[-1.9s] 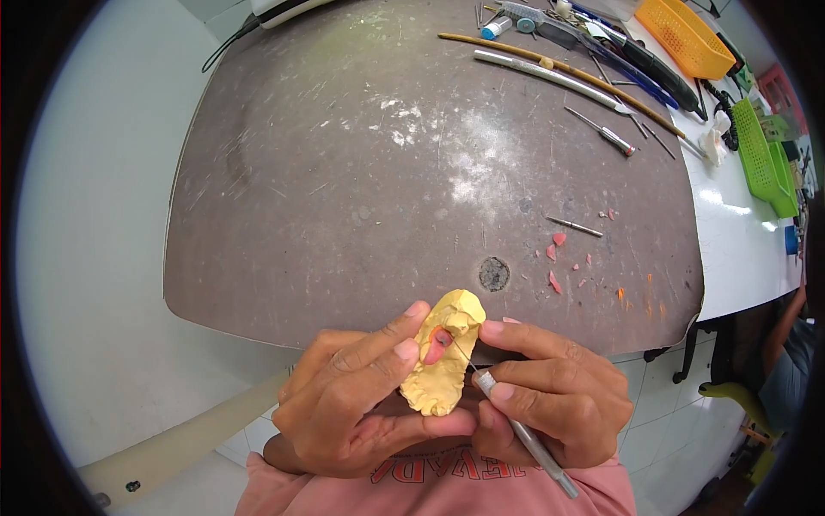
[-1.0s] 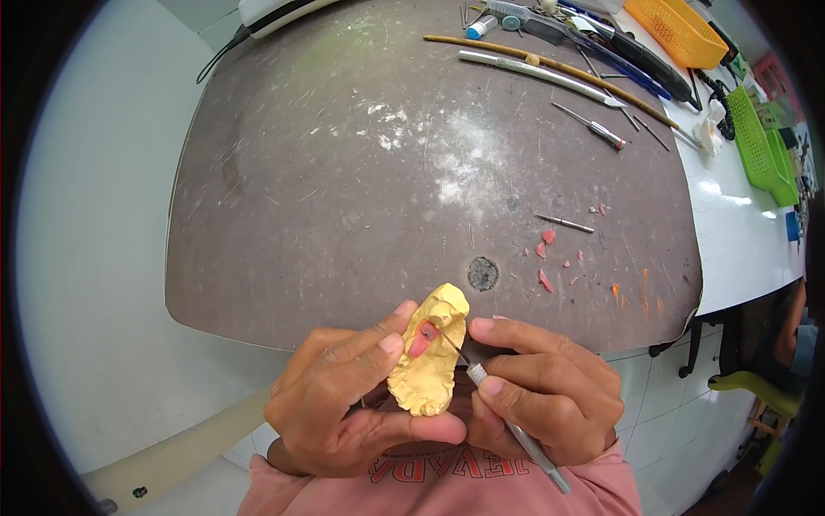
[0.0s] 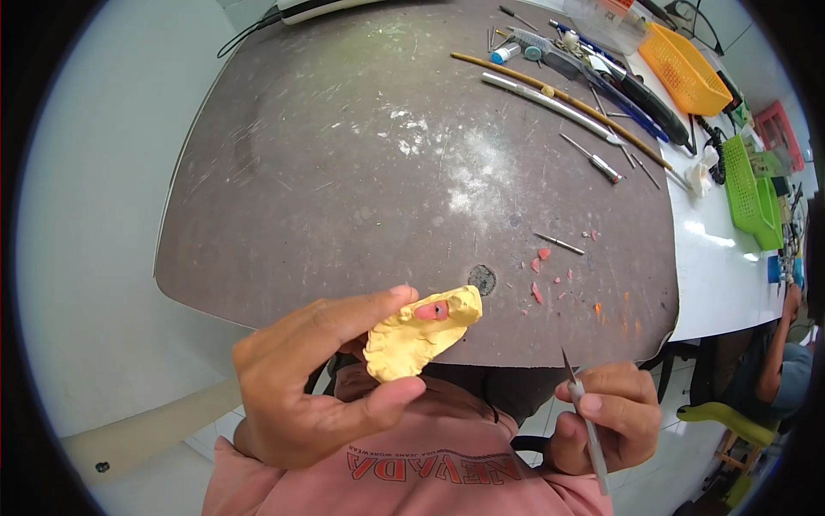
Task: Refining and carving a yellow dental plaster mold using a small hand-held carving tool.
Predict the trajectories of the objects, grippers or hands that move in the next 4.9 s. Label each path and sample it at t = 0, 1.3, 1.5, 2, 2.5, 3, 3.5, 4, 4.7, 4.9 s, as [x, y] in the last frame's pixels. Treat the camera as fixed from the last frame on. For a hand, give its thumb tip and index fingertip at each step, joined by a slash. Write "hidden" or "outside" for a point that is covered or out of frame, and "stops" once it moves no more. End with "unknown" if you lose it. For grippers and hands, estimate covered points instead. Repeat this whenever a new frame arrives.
yellow dental plaster mold: [419, 333] [452, 330] [461, 328] [455, 313] [458, 316] [456, 316] [456, 317] [454, 317] [442, 309] [462, 329]
silver carving knife: [586, 419] [534, 395] [542, 400] [502, 416] [505, 409] [503, 409] [503, 407] [515, 410] [560, 401] [582, 419]
left hand: [437, 388]/[396, 297] [463, 395]/[443, 239] [468, 392]/[422, 235] [468, 367]/[408, 260] [468, 372]/[418, 263] [464, 372]/[411, 264] [465, 370]/[412, 268] [466, 374]/[404, 262] [463, 369]/[382, 221] [470, 390]/[427, 238]
right hand: [551, 417]/[585, 399] [455, 396]/[496, 348] [470, 396]/[514, 358] [455, 395]/[500, 391] [459, 394]/[499, 384] [457, 391]/[494, 382] [460, 388]/[490, 382] [467, 386]/[506, 381] [531, 388]/[560, 371] [549, 409]/[586, 386]

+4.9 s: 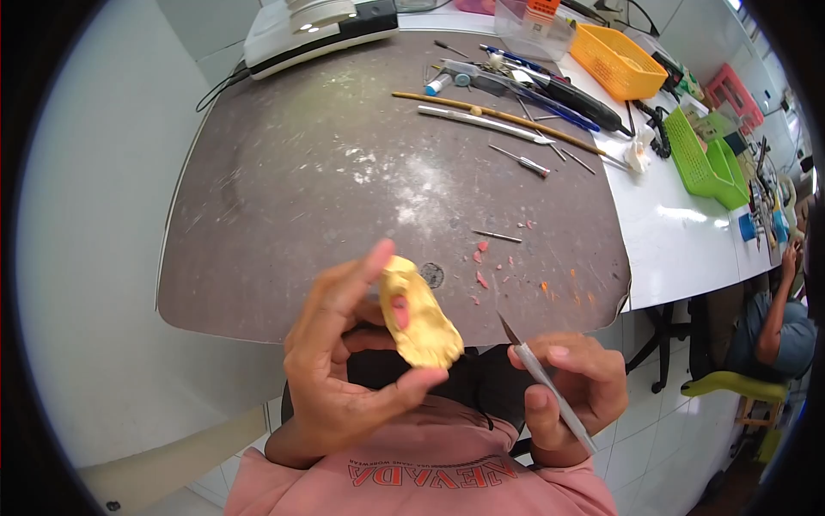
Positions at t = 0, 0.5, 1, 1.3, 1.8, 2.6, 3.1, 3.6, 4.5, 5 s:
yellow dental plaster mold: [419, 316] [415, 356] [420, 355] [421, 354] [422, 355] [432, 342] [426, 332] [400, 328] [427, 314] [424, 328]
silver carving knife: [547, 384] [512, 388] [506, 388] [504, 390] [500, 387] [636, 319] [671, 180] [674, 210] [565, 358] [539, 372]
left hand: [439, 373]/[378, 243] [417, 422]/[401, 268] [429, 430]/[411, 272] [428, 430]/[412, 270] [430, 435]/[419, 274] [437, 412]/[391, 256] [418, 396]/[399, 292] [352, 361]/[398, 286] [433, 382]/[404, 247] [415, 387]/[413, 266]
right hand: [514, 381]/[542, 353] [467, 386]/[496, 363] [455, 382]/[486, 369] [454, 381]/[484, 370] [455, 377]/[480, 366] [602, 316]/[641, 290] [620, 185]/[642, 129] [614, 206]/[633, 190] [510, 388]/[506, 307] [474, 353]/[518, 326]

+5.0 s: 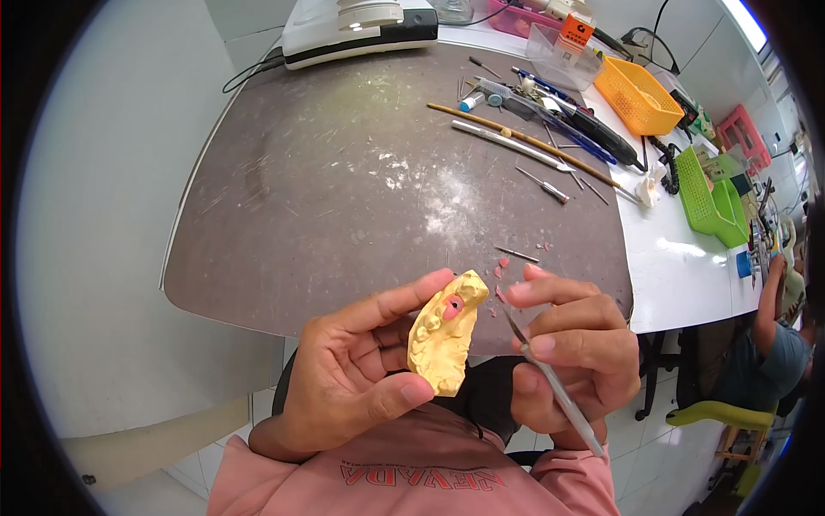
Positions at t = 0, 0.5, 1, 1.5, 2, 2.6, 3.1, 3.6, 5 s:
yellow dental plaster mold: [445, 334] [444, 335] [443, 336] hidden hidden [440, 332] [431, 334] [427, 341] [442, 303]
silver carving knife: [552, 381] [534, 396] [530, 385] [526, 388] [523, 388] [531, 394] [591, 333] [542, 328] [572, 355]
right hand: [492, 361]/[537, 337] [476, 379]/[512, 358] [476, 370]/[506, 354] [468, 369]/[499, 357] [466, 370]/[494, 358] [475, 374]/[502, 362] [513, 339]/[516, 294] [459, 332]/[455, 292] [520, 334]/[557, 295]

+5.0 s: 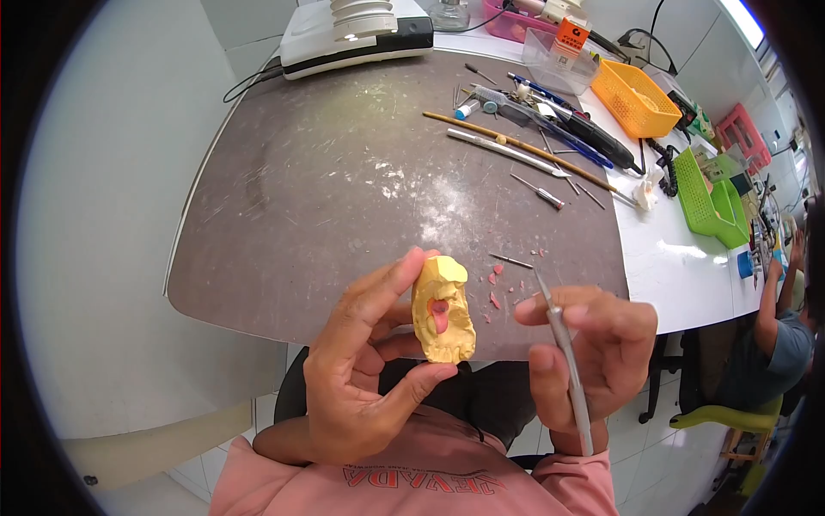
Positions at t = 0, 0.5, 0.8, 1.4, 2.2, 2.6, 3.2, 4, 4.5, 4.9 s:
yellow dental plaster mold: [442, 310] [443, 309] [442, 314] [443, 318] [442, 317] [435, 314] [431, 312] [430, 314] [430, 314] [411, 311]
silver carving knife: [570, 362] [551, 370] [549, 372] [533, 378] [529, 376] [552, 378] [508, 376] [504, 387] [505, 385] [514, 386]
left hand: [455, 369]/[412, 255] [460, 371]/[423, 260] [450, 376]/[426, 269] [449, 378]/[428, 275] [450, 381]/[427, 274] [452, 379]/[391, 246] [450, 358]/[367, 232] [445, 361]/[407, 270] [445, 361]/[407, 270] [442, 363]/[365, 272]
right hand: [518, 341]/[555, 303] [500, 365]/[540, 332] [502, 370]/[532, 339] [487, 371]/[516, 354] [483, 377]/[512, 356] [505, 382]/[546, 361] [465, 390]/[511, 362] [467, 390]/[499, 371] [465, 387]/[497, 372] [480, 400]/[509, 376]

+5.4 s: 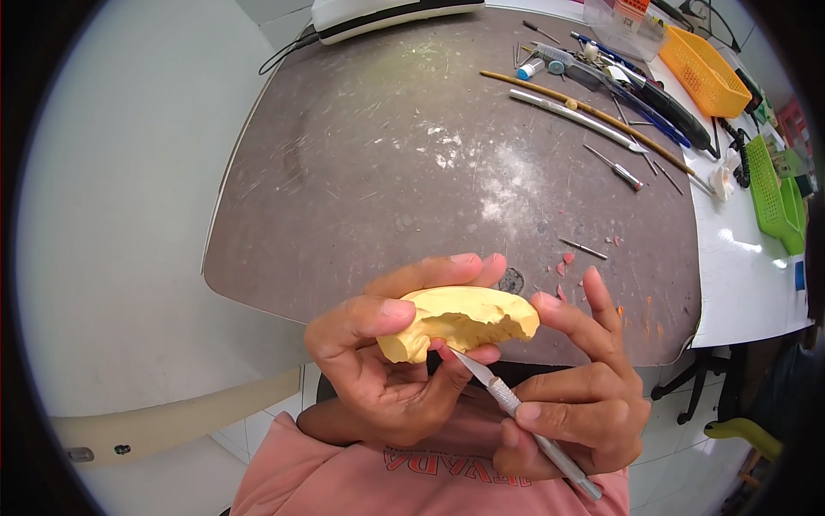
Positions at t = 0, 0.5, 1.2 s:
left hand: [480, 353]/[393, 306] [481, 347]/[409, 310] [483, 350]/[422, 312]

